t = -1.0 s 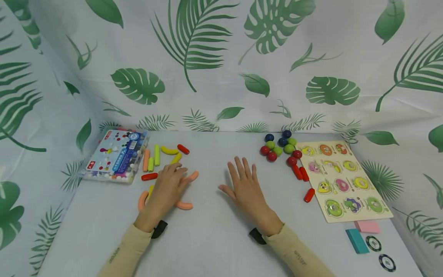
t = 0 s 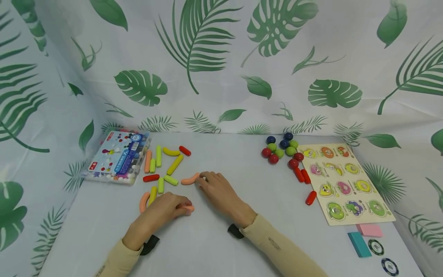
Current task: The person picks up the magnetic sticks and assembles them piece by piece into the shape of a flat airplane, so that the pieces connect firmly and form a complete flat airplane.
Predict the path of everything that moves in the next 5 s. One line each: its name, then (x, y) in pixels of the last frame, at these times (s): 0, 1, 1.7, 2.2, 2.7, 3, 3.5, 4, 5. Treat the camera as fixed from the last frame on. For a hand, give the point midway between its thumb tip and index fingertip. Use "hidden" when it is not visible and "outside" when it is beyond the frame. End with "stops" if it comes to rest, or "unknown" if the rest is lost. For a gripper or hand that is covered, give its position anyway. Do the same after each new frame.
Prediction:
pink curved magnetic stick: (190, 181) (193, 181) (205, 172) (208, 167) (201, 179) (193, 185) stops
left hand: (200, 208) (195, 197) (194, 198) (194, 197) (194, 198) (194, 198) (195, 198) (190, 192) (194, 189)
right hand: (206, 184) (203, 182) (215, 173) (219, 170) (212, 179) (207, 183) (204, 181) (200, 183) (195, 150)

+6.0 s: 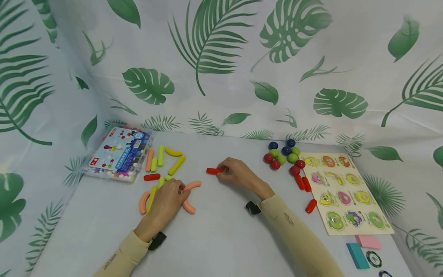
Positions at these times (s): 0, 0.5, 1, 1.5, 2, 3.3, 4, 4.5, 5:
short red magnetic stick: (213, 171) (209, 183) (208, 184) (206, 181) stops
short lime-green magnetic stick: hidden hidden hidden hidden (165, 203) (170, 200) (220, 204) (219, 207) (213, 207)
left hand: (195, 191) (195, 191) (194, 191) (192, 187) (157, 182) (182, 202) (228, 207) (204, 210) (204, 208)
right hand: (225, 172) (222, 184) (220, 185) (219, 183) (228, 184) (242, 187) (246, 188) (237, 201) (224, 209)

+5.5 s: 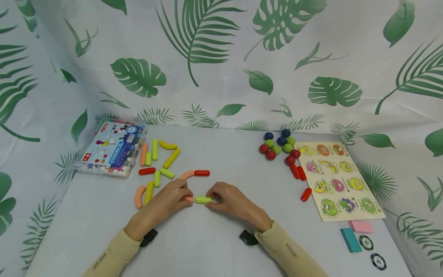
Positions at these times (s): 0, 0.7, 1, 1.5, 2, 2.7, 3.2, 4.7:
short lime-green magnetic stick: (204, 200) (202, 202) (205, 201) (212, 191) (212, 192) (203, 200) stops
left hand: (201, 199) (201, 200) (201, 200) (200, 202) (200, 201) (200, 200) (201, 203) (204, 174)
right hand: (215, 201) (213, 203) (215, 202) (223, 192) (219, 195) (209, 202) (207, 201) (277, 155)

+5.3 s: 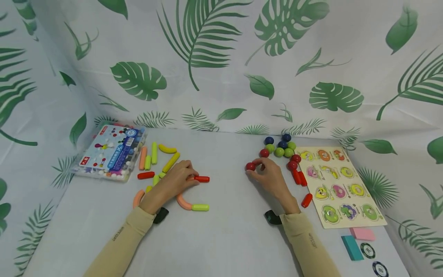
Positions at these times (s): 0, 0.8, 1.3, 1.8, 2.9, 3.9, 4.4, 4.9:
red magnetic ball: (251, 167) (214, 179) (214, 181) stops
red magnetic ball: (264, 153) (264, 153) (264, 153) (265, 153) (262, 161) (217, 205) (215, 207) (213, 210)
left hand: (206, 179) (206, 179) (205, 180) (203, 187) (205, 209) stops
right hand: (257, 168) (221, 180) (224, 180) (268, 152) (266, 161) (222, 207) (220, 208) (218, 212)

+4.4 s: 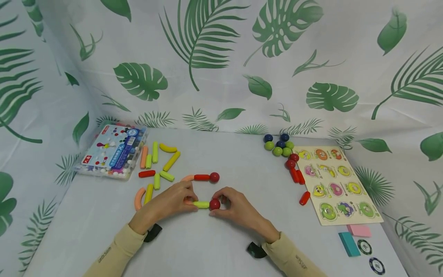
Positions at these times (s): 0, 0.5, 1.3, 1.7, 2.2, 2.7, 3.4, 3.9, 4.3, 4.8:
short lime-green magnetic stick: (167, 176) (167, 176) (168, 176) (169, 176) (172, 174) (214, 177) (236, 195) (233, 195) (232, 193) (217, 163)
left hand: (205, 206) (205, 208) (192, 193) (179, 178) (182, 176) (223, 180) (244, 196) (210, 182) stops
right hand: (219, 206) (218, 209) (218, 211) (218, 212) (222, 209) (241, 192) (255, 186) (247, 191) (237, 193) (223, 166)

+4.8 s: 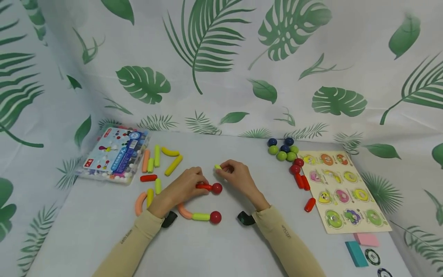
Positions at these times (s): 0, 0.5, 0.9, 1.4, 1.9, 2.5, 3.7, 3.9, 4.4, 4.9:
short lime-green magnetic stick: (220, 168) (217, 172) (217, 174) stops
green magnetic ball: (282, 155) (282, 155) (282, 155) (282, 155) (282, 155) (282, 155) (277, 156) (264, 157) (231, 158) (225, 159)
right hand: (226, 170) (224, 173) (225, 176) (226, 177) (226, 178) (229, 175) (284, 158) (272, 158) (240, 159) (233, 160)

